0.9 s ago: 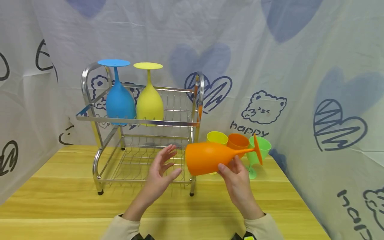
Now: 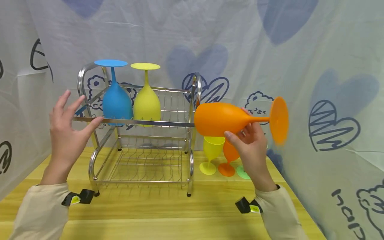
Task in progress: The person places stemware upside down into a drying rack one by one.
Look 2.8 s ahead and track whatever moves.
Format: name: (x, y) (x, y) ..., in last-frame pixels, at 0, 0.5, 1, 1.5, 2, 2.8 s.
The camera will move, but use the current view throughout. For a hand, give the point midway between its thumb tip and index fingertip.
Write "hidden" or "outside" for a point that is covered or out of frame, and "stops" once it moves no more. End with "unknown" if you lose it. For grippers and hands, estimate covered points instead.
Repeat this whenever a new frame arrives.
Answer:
tall orange plastic wine glass: (228, 119) (208, 97) (185, 91) (175, 95) (173, 101) (173, 104)
left hand: (97, 108) (87, 105) (93, 107) stops
right hand: (230, 121) (210, 96) (186, 90) (175, 90) (172, 95) (173, 101)

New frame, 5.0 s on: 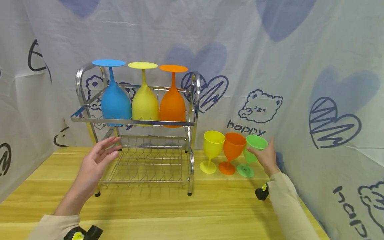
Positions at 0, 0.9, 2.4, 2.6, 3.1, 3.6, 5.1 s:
green plastic goblet: (253, 153) (253, 151) (223, 158) (216, 162) (205, 170) (201, 174) (197, 165)
left hand: (120, 143) (133, 152) (167, 159) (172, 161) (185, 167) (189, 170) (175, 162)
right hand: (256, 140) (254, 147) (217, 157) (210, 162) (196, 171) (192, 176) (203, 160)

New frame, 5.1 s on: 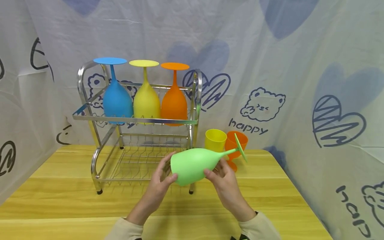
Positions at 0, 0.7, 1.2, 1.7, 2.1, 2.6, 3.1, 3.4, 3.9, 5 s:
green plastic goblet: (198, 164) (186, 168) (160, 164) (140, 162) (129, 159) (121, 160) stops
left hand: (176, 161) (115, 157) (95, 157) (100, 155) (99, 156) (99, 156) (99, 157) (99, 157) (98, 158) (123, 157)
right hand: (204, 158) (185, 166) (163, 162) (144, 159) (132, 155) (125, 156) (125, 156) (126, 157) (135, 158) (210, 143)

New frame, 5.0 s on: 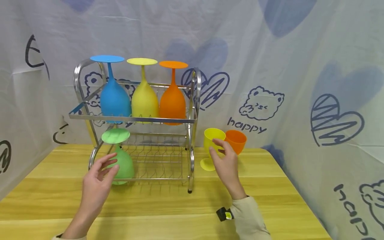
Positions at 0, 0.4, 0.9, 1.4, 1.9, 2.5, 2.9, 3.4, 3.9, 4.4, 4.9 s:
small orange plastic goblet: (236, 143) (236, 143) (236, 143) (233, 147) (236, 148) (230, 156) (219, 160) (215, 165) (209, 172) (208, 173) (205, 160)
left hand: (121, 157) (137, 155) (151, 151) (159, 152) (161, 152) (168, 156) (176, 159) (185, 162) (193, 165) (193, 166) (183, 158)
right hand: (209, 142) (232, 137) (236, 142) (232, 145) (233, 147) (227, 156) (219, 160) (212, 164) (205, 171) (204, 172) (213, 170)

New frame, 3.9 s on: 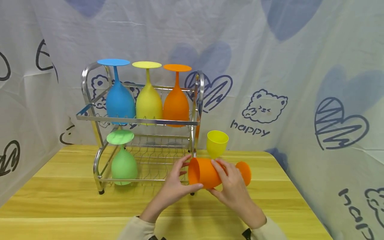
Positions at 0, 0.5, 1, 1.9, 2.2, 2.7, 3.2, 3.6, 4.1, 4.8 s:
small orange plastic goblet: (211, 173) (210, 174) (207, 161) (208, 164) (209, 166) (204, 171) (191, 171) (176, 167) (161, 162) (152, 160)
left hand: (195, 166) (196, 168) (186, 160) (184, 159) (176, 160) (138, 170) (95, 162) (98, 159) (100, 155) (101, 155)
right hand: (207, 173) (206, 173) (215, 172) (211, 162) (211, 165) (203, 169) (188, 172) (176, 169) (162, 161) (153, 157)

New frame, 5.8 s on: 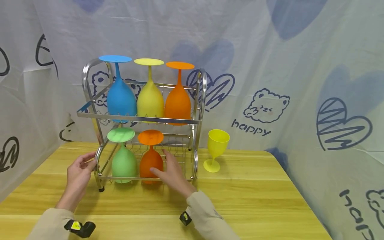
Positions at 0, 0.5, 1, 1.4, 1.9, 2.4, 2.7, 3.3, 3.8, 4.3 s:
small yellow plastic goblet: (217, 147) (217, 147) (217, 147) (217, 147) (218, 146) (216, 148) (216, 151) (219, 156) (215, 167) (215, 174)
left hand: (101, 154) (99, 153) (114, 159) (133, 162) (148, 166) (156, 168) (160, 167) (176, 163) (187, 164) (194, 167)
right hand: (158, 156) (179, 152) (219, 140) (220, 142) (219, 145) (215, 147) (215, 150) (217, 157) (211, 167) (210, 174)

